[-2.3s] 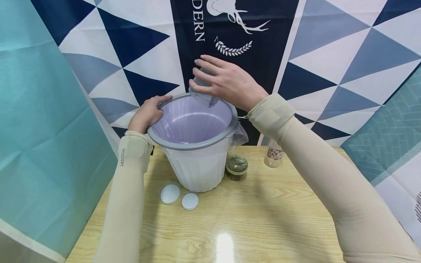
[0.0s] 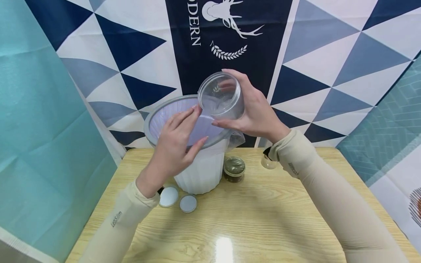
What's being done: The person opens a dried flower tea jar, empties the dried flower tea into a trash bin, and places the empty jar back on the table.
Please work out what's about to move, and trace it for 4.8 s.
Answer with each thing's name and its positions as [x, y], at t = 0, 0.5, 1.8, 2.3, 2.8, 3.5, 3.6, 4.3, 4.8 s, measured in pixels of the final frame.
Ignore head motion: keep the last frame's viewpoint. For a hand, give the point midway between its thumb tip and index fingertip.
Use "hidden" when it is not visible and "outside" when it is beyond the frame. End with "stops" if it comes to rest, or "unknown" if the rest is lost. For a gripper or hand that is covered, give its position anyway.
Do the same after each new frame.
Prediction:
clear plastic jar: [222, 97] [243, 130] [223, 186] [217, 191] [213, 198] [214, 200] [214, 200] [220, 208] [220, 208]
left hand: [210, 124] [225, 151] [215, 194] [211, 201] [210, 207] [207, 206] [206, 205] [235, 184] [242, 181]
right hand: [224, 98] [244, 130] [228, 186] [223, 192] [220, 198] [220, 199] [220, 199] [245, 163] [240, 168]

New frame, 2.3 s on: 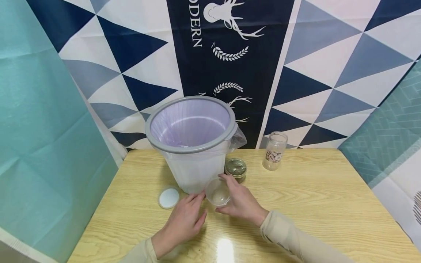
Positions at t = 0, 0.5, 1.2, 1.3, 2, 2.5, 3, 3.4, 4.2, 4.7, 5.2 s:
clear plastic jar: [218, 193] [215, 199] [215, 202] [215, 202] [222, 209] [222, 209] [222, 209] [222, 209] [222, 209] [222, 209] hidden
clear jar of dried flower tea: [236, 176] [236, 176] [236, 176] [236, 176] [236, 176] [237, 176] [244, 170] [261, 162] [263, 174] [257, 175] [256, 178]
gold metal jar lid: [236, 167] [236, 167] [236, 167] [236, 167] [236, 167] [236, 166] [243, 163] [259, 154] [256, 169] [249, 173] [249, 176]
left hand: [212, 203] [211, 208] [208, 208] [207, 206] [237, 185] [243, 183] [243, 181] [244, 178] [241, 172] [256, 173] [261, 172]
right hand: [224, 193] [221, 199] [221, 200] [221, 200] [246, 164] [241, 170] [249, 165] [262, 157] [259, 171] [252, 174] [249, 179]

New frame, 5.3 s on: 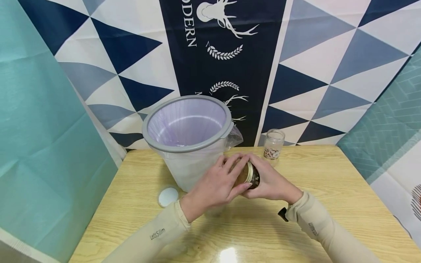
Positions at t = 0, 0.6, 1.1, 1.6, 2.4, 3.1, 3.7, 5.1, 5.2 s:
left hand: [256, 170] [253, 169] [250, 166] [254, 175] [250, 177] [254, 182] stops

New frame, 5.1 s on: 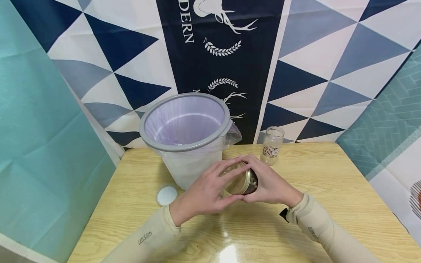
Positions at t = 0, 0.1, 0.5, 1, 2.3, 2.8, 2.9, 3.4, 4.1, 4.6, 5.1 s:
gold metal jar lid: [237, 179] [237, 179] [237, 178] [238, 180] [237, 179] [238, 177] [238, 177] [239, 179] [234, 175] [226, 177] [206, 181]
left hand: [253, 182] [253, 181] [252, 177] [255, 182] [256, 179] [253, 174] [253, 173] [257, 177] [250, 169] [243, 170] [218, 183]

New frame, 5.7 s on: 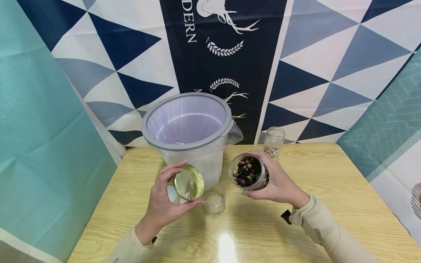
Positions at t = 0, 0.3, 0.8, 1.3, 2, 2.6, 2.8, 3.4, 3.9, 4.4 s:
clear jar of dried flower tea: [249, 172] [250, 172] [253, 172] [254, 173] [257, 172] [258, 171] [258, 171] [259, 139] [255, 123] [229, 96]
gold metal jar lid: [188, 183] [169, 178] [134, 174] [143, 177] [149, 188] stops
left hand: [198, 185] [177, 180] [145, 168] [152, 173] [156, 185] [158, 186] [157, 183] [142, 127] [157, 107] [158, 113]
right hand: [251, 174] [251, 174] [254, 174] [255, 174] [257, 173] [258, 172] [258, 172] [260, 141] [255, 123] [230, 97]

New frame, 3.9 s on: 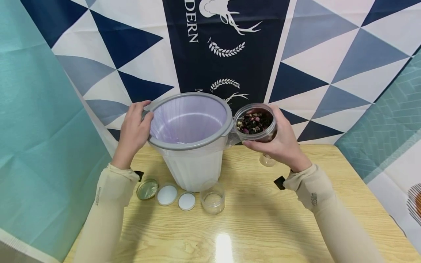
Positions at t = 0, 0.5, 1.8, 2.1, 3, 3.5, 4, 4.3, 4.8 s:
clear jar of dried flower tea: [256, 123] [231, 97] [218, 91] [220, 90] [219, 91] [217, 90] [217, 90] [215, 90] [214, 90]
right hand: [256, 124] [232, 98] [222, 93] [224, 91] [222, 90] [221, 88] stops

